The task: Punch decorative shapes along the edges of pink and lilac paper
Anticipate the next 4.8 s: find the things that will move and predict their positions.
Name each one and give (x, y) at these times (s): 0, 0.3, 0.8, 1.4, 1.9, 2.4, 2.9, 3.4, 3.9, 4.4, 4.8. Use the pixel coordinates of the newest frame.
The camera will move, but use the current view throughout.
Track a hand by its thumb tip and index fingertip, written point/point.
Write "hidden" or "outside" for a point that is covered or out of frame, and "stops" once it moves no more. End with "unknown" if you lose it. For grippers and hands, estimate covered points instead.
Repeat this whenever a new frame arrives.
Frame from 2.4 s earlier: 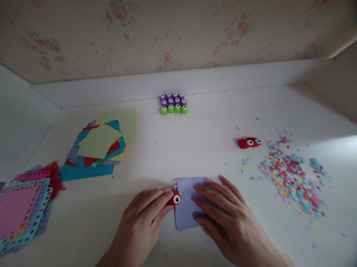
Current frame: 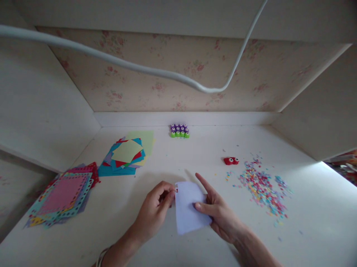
lilac paper square: (191, 207) (196, 207) (212, 193) (241, 183) (199, 190) (195, 194) (196, 194) (196, 196) (195, 196) (195, 200) (191, 204)
left hand: (175, 192)/(176, 197) (174, 191)/(175, 197) (186, 206)/(192, 209) (236, 208)/(236, 209) (176, 197)/(178, 184) (175, 195)/(178, 185) (176, 195)/(178, 186) (176, 196)/(178, 186) (176, 196)/(178, 186) (179, 201)/(182, 192) (176, 201)/(180, 192)
right hand: (196, 203)/(195, 176) (198, 202)/(197, 176) (216, 190)/(215, 167) (249, 184)/(253, 164) (202, 188)/(202, 173) (198, 191)/(196, 181) (198, 190)/(196, 181) (198, 191)/(197, 182) (198, 191)/(196, 182) (196, 201)/(192, 186) (194, 209)/(189, 192)

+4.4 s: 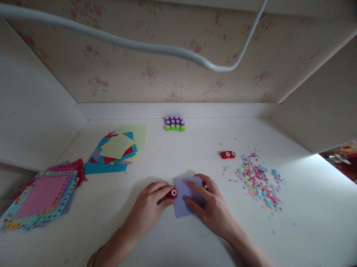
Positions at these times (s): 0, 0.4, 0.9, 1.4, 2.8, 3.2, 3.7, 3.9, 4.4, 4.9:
lilac paper square: (189, 197) (185, 201) stops
red craft punch: (172, 194) (172, 194) (173, 195) (173, 194) (173, 196) (173, 195) (172, 194) (175, 196) (174, 196) (155, 191)
left hand: (172, 199)/(175, 189) (170, 199)/(173, 189) (171, 197)/(173, 188) (171, 197)/(173, 189) (171, 198)/(175, 190) (172, 198)/(175, 189) (173, 195)/(176, 188) (175, 191)/(178, 192) (176, 190)/(174, 198) (158, 193)/(160, 187)
right hand: (190, 198)/(186, 183) (188, 206)/(183, 189) (189, 206)/(184, 190) (187, 209)/(179, 189) (185, 210)/(178, 184) (185, 210)/(178, 184) (184, 210)/(178, 186) (184, 212)/(179, 186) (183, 216)/(179, 188) (183, 216)/(180, 187)

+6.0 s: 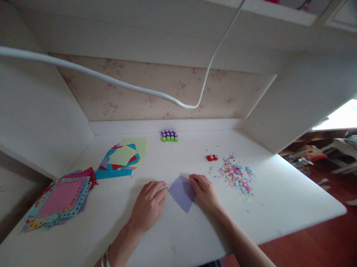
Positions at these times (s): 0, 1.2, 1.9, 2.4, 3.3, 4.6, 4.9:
lilac paper square: (183, 193) (183, 184) (180, 185) stops
red craft punch: hidden (152, 186) (191, 161) (226, 159) (219, 156) stops
left hand: (163, 193)/(169, 190) (179, 196)/(181, 188) (174, 189)/(175, 182) (171, 188)/(174, 179) (170, 188)/(174, 179) (175, 190)/(176, 183) (177, 195)/(178, 194)
right hand: (191, 179)/(188, 178) (170, 151)/(167, 150) (189, 165)/(187, 161) (226, 161)/(226, 157) (221, 158)/(215, 152) (212, 145)/(212, 149) (181, 142)/(180, 139)

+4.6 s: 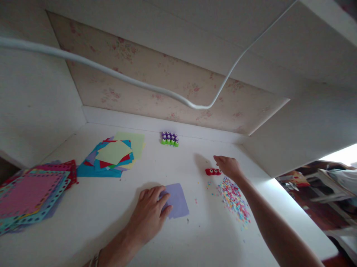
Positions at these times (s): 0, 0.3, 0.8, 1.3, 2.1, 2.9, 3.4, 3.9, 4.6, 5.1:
lilac paper square: (175, 201) (175, 201) (175, 201) (177, 200) (183, 188) (181, 188) (181, 190) (178, 193) (175, 197) (176, 197)
green craft punch: (176, 144) (176, 144) (169, 163) (164, 193) (165, 193) stops
left hand: (169, 205)/(170, 196) (170, 212)/(172, 210) (161, 195)/(167, 187) (161, 197)/(166, 188) (164, 196)/(165, 188) (164, 199)/(166, 191) (164, 197)/(166, 189) (166, 199)/(167, 189) (165, 196)/(166, 190) (164, 197)/(166, 190)
right hand: (215, 158)/(213, 162) (182, 148)/(181, 144) (172, 164)/(170, 162) (180, 198)/(180, 181) (188, 187)/(183, 185) (186, 189)/(182, 187) (185, 190)/(181, 189) (182, 197)/(181, 186) (176, 206)/(171, 193) (176, 205)/(172, 192)

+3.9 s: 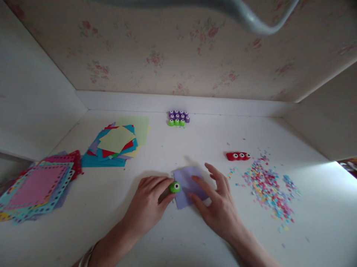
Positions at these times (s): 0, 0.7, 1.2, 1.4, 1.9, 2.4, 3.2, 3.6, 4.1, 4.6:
green craft punch: (175, 187) (175, 185) (175, 186) (175, 186) (173, 187) (175, 189) (177, 201) (213, 180) (232, 162) (246, 150)
left hand: (175, 193)/(175, 182) (173, 190)/(174, 182) (173, 190)/(174, 183) (173, 192)/(174, 182) (177, 183)/(178, 185) (176, 182)/(175, 188) (171, 200)/(178, 185) (173, 202)/(176, 190) (171, 197)/(177, 195) (171, 198)/(177, 200)
right hand: (195, 192)/(192, 178) (188, 199)/(182, 184) (188, 198)/(182, 184) (189, 198)/(182, 185) (189, 198)/(183, 187) (189, 201)/(183, 189) (187, 212)/(179, 193) (217, 187)/(213, 175) (248, 148)/(248, 147) (229, 131)/(226, 129)

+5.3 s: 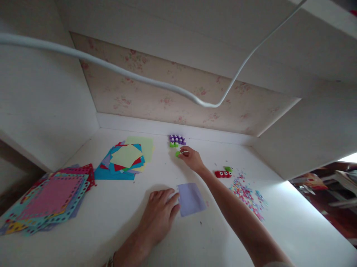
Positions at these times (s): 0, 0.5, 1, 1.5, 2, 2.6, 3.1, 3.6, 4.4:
lilac paper square: (191, 199) (192, 199) (193, 192) (192, 195) (192, 196) (191, 199) (187, 200) stops
green craft punch: (178, 154) (172, 195) (174, 196) (174, 197) (175, 199) (175, 200) stops
left hand: (176, 206)/(181, 196) (173, 201)/(175, 188) (173, 199)/(174, 191) (174, 201)/(176, 192) (174, 202)/(178, 193) (177, 206)/(178, 194) (177, 203)/(178, 196) (176, 203)/(177, 191) (177, 196)/(177, 200)
right hand: (180, 157)/(178, 151) (191, 192)/(190, 178) (199, 189)/(200, 179) (196, 193)/(197, 181) (196, 193)/(197, 181) (194, 201)/(196, 182) (190, 208)/(184, 196) (190, 209)/(184, 195) (190, 207)/(185, 197)

